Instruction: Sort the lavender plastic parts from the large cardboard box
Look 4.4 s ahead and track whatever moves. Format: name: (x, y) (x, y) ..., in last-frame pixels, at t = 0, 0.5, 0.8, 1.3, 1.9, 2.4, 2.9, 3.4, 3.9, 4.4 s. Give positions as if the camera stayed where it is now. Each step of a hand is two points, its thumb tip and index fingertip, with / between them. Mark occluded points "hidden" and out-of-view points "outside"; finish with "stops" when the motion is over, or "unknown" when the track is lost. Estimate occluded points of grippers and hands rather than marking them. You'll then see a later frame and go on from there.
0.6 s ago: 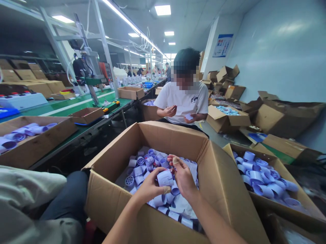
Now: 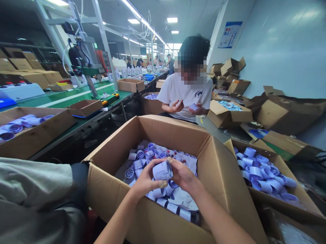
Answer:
lavender plastic cup: (162, 171) (162, 172) (161, 173) (156, 164) (160, 168) (155, 166) stops
small red wired component: (170, 160) (168, 161) (168, 161) (172, 159) (179, 159) (179, 163) (170, 168) (165, 172) (163, 167) (161, 167)
left hand: (167, 186)/(165, 163) (166, 187)/(165, 164) (165, 186)/(164, 163) (161, 174)/(154, 156) (161, 178)/(162, 160) (160, 164)/(154, 157) (151, 158)/(154, 160) (153, 157)/(156, 160) stops
right hand: (167, 159)/(163, 162) (167, 162)/(166, 163) (168, 161)/(166, 163) (174, 154)/(172, 156) (185, 159)/(179, 156) (185, 164)/(180, 162) (169, 171)/(170, 168) (162, 175)/(163, 173) (163, 170)/(161, 168) (162, 171)/(160, 166)

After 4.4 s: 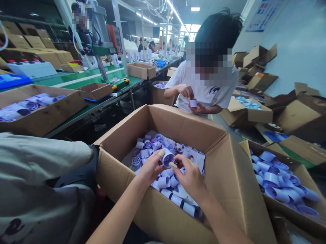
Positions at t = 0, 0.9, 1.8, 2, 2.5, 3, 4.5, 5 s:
left hand: (166, 150)/(168, 153) (169, 153)/(170, 155) (171, 154)/(171, 156) (171, 154)/(171, 157) (170, 152)/(171, 156) (170, 153)/(171, 156) (183, 169)/(184, 162) (176, 198)/(177, 181)
right hand: (174, 165)/(172, 160) (176, 164)/(169, 159) (176, 164)/(172, 166) (175, 164)/(172, 167) (175, 164)/(172, 165) (175, 163)/(175, 154) (275, 155)/(274, 152) (184, 163)/(186, 162)

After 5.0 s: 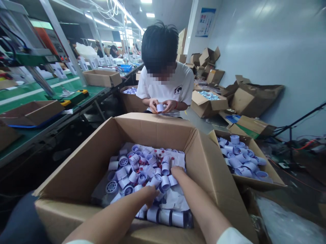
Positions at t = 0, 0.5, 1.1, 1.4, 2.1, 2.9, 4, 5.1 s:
lavender plastic cup: hidden (151, 175) (144, 195) (146, 195) (139, 198) (141, 164) (146, 167) (153, 177)
small red wired component: hidden hidden (154, 164) (157, 166) (172, 167) (168, 171) (159, 182) (154, 175)
left hand: (162, 215)/(162, 193) (153, 177)/(155, 172) (159, 177)/(157, 180) (161, 181)/(156, 190) (153, 185)/(148, 190) (152, 167)/(141, 153) (147, 175)/(149, 161) (156, 183)/(160, 170)
right hand: (166, 170)/(168, 168) (167, 166)/(169, 164) (152, 162)/(157, 159) (156, 165)/(161, 160) (172, 171)/(171, 164) (166, 175)/(167, 165) (158, 191)/(152, 185) (159, 178)/(150, 174)

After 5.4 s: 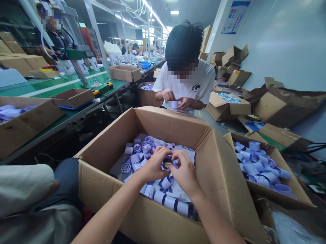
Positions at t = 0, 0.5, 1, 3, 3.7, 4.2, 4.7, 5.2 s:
lavender plastic cup: hidden hidden hidden hidden (165, 153) (169, 161) (170, 164) (171, 165)
right hand: (172, 164)/(170, 161) (167, 166)/(170, 155) (163, 163)/(168, 157) (178, 171)/(179, 167) (161, 164)/(162, 144) (173, 147)/(173, 148) (173, 147)/(172, 148) (179, 143)/(179, 145)

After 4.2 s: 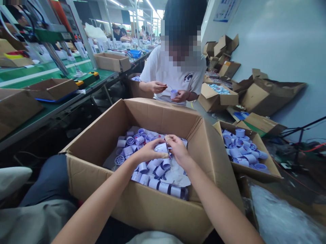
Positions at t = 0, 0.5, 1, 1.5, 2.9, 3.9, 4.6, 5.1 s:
lavender plastic cup: (161, 150) (162, 152) (163, 154) (161, 149) (157, 145) stops
small red wired component: (166, 141) (166, 140) (170, 137) (175, 138) (172, 136) (165, 147) stops
left hand: (169, 157)/(168, 144) (168, 161)/(172, 145) (168, 161)/(171, 148) (168, 157)/(168, 143) (163, 152)/(161, 139) (159, 149)/(158, 137) stops
right hand: (164, 136)/(165, 138) (164, 136)/(164, 138) (170, 133)/(171, 135) (174, 130)/(176, 132) (174, 137)/(173, 135) (165, 150)/(164, 148) stops

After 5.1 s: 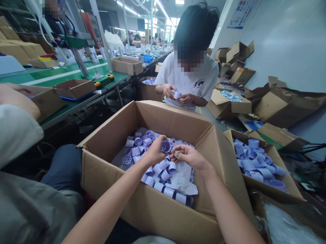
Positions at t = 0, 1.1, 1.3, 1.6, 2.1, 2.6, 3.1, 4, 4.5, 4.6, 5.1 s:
small red wired component: (173, 152) (174, 145) (174, 144) (174, 143) (173, 146) (173, 145) (173, 145) (175, 148) (176, 147) (176, 149) (173, 145)
right hand: (173, 153)/(172, 153) (172, 148)/(172, 146) (174, 146)/(173, 143) (174, 146)/(173, 143) (173, 149)/(172, 146) (173, 149)/(172, 147) (173, 149)/(173, 147) (176, 148)/(177, 147) (177, 150)/(177, 150) (176, 151)/(175, 150) (172, 150)/(169, 145)

